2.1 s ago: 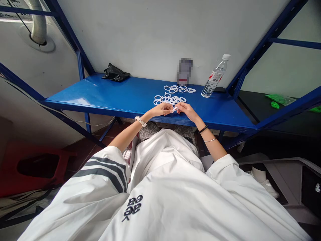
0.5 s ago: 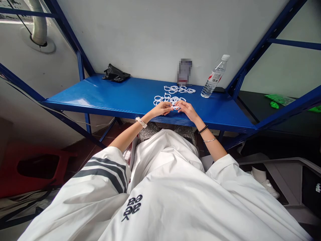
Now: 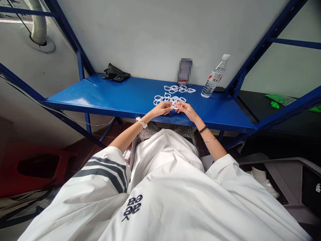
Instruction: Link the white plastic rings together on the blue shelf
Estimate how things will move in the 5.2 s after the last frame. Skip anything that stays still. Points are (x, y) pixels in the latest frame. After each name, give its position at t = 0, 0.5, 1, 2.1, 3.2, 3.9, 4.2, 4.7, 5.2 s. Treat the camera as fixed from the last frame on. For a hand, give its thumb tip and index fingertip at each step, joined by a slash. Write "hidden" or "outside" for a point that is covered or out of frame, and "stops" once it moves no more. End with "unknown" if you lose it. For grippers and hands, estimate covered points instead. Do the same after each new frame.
left hand: (177, 109)/(171, 110) (178, 108)/(172, 111) (178, 108)/(172, 110) (177, 108)/(171, 111) (177, 108)/(171, 111) (177, 107)/(171, 111) (177, 108)/(171, 111) (177, 106)/(172, 111) (175, 101)/(170, 107)

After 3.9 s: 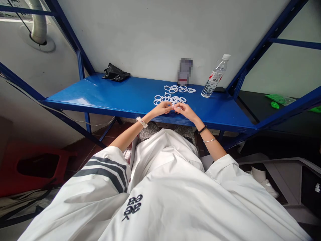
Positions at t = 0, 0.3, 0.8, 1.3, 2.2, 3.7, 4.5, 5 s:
right hand: (173, 109)/(174, 110) (173, 108)/(174, 110) (173, 108)/(174, 109) (176, 103)/(174, 105) (180, 100)/(176, 107) (179, 102)/(175, 104) stops

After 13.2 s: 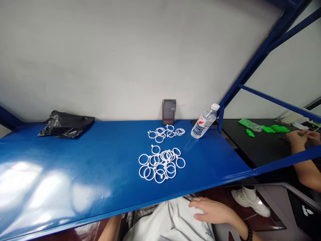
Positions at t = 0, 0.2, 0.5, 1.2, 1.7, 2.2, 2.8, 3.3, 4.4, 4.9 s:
white plastic ring: hidden hidden hidden (189, 151) (197, 168) stops
white plastic ring: hidden hidden hidden hidden (191, 138) (181, 195) (186, 221) (178, 186) (178, 186) (179, 189)
right hand: (195, 218)/(185, 208) (199, 210)/(188, 209) (189, 142)/(185, 141) (185, 137)/(182, 136) (191, 139)/(189, 141) (180, 201)/(177, 194) (192, 223)/(185, 214) (180, 181)/(179, 182) (182, 188)/(179, 183) (182, 192)/(178, 184)

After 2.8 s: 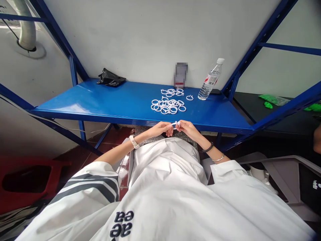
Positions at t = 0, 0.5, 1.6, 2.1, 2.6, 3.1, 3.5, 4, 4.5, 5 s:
white plastic ring: (175, 125) (175, 110) (175, 110) (174, 110) (174, 111) (174, 110) (174, 110) (174, 110) (175, 107) (174, 107)
left hand: (174, 125)/(171, 134) (178, 106)/(170, 118) (176, 107)/(169, 115) (176, 107)/(170, 114) (176, 106)/(168, 114) (175, 106)/(169, 114) stops
right hand: (178, 122)/(176, 128) (175, 102)/(176, 112) (175, 105)/(176, 112) (175, 106)/(176, 112) (175, 104)/(173, 109) (175, 106)/(175, 111) (174, 107)/(175, 111) (174, 107)/(175, 110) (175, 107)/(173, 107) (175, 107)/(172, 107)

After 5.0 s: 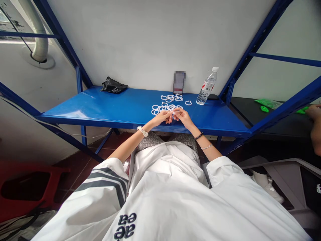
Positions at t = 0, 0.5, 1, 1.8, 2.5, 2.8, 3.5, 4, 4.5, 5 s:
left hand: (174, 110)/(171, 120) (175, 111)/(172, 120) (175, 112)/(172, 121) (175, 110)/(174, 118) (177, 113)/(174, 114) (177, 113)/(173, 115) (175, 115)/(173, 110) (173, 115)/(174, 109) (176, 113)/(177, 112) (174, 110)/(174, 110)

